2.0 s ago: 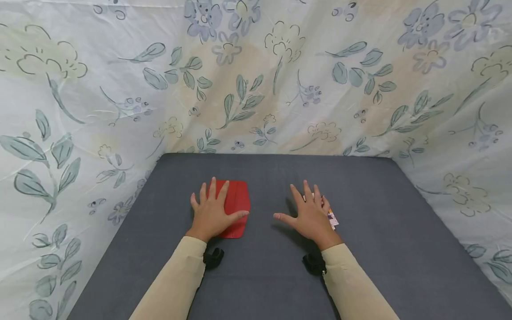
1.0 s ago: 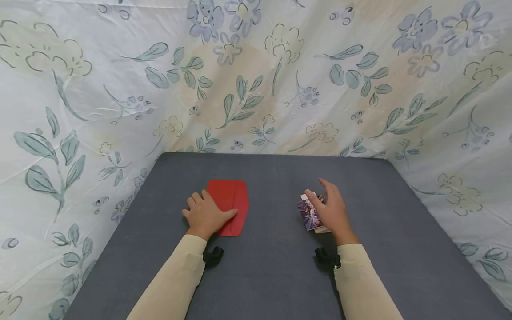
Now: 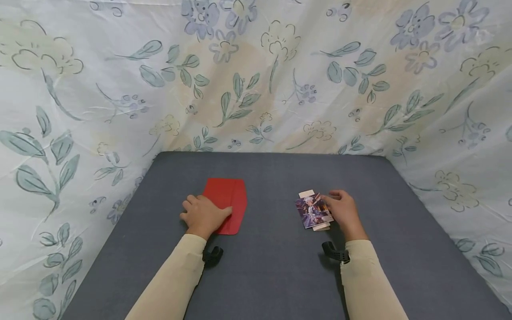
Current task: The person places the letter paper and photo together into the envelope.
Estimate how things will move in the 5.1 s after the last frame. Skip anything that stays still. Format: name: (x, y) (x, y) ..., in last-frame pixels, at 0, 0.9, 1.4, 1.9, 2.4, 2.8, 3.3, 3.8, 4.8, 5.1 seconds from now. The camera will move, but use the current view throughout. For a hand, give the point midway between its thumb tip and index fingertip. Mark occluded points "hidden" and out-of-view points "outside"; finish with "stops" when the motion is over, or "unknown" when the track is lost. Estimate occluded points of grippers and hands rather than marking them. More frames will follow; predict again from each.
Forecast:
red envelope: (222, 206) (222, 205) (221, 204) (221, 205) (221, 205) (222, 206) (223, 206) (225, 208) (237, 208) (238, 208)
purple illustrated photo: (313, 211) (314, 210) (314, 202) (315, 199) (306, 200) (300, 199) (289, 199) (269, 210) (260, 213) (256, 216)
left hand: (217, 207) (216, 207) (214, 203) (214, 206) (214, 207) (215, 208) (217, 207) (218, 209) (229, 208) (230, 208)
right hand: (329, 194) (326, 201) (327, 196) (329, 191) (321, 193) (316, 192) (305, 192) (286, 205) (275, 209) (272, 211)

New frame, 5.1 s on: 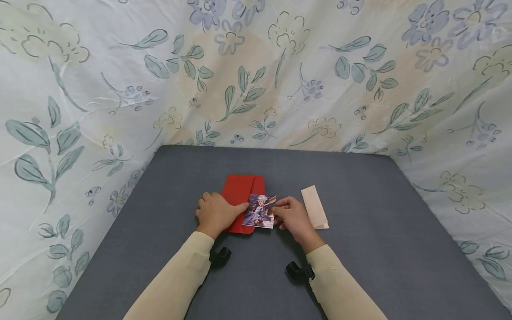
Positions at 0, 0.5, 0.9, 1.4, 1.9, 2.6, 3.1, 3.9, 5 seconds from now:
purple illustrated photo: (260, 212) (254, 216) (252, 217) (251, 218) (251, 217) (249, 217) (248, 220) (249, 219) hidden
right hand: (275, 207) (269, 210) (267, 212) (263, 216) (260, 219) (256, 223) (252, 226) (256, 217) (255, 214)

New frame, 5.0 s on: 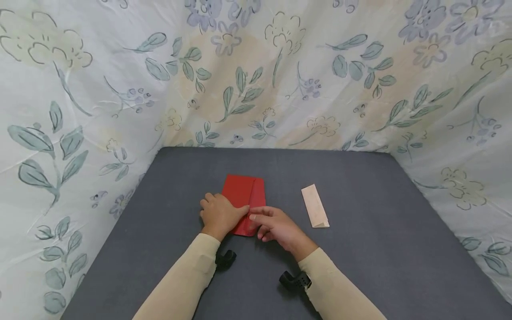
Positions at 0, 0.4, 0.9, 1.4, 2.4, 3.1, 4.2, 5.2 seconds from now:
right hand: (252, 214) (279, 188) (314, 179) (326, 184) (323, 195) (324, 201) stops

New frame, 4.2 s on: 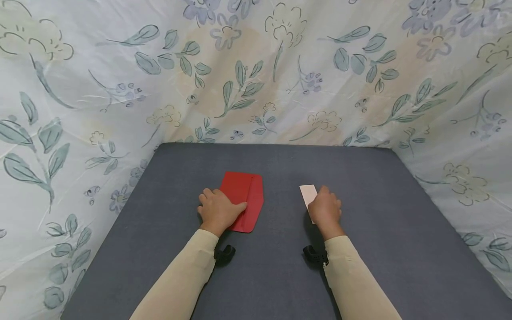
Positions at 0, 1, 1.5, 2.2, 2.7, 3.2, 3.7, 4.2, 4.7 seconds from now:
folded pale pink letter paper: (312, 204) (314, 207) (308, 206) (289, 200) (282, 202) (273, 203) (269, 205) (268, 203) (265, 202)
right hand: (322, 198) (322, 198) (315, 195) (301, 193) (293, 195) (285, 196) (280, 198) stops

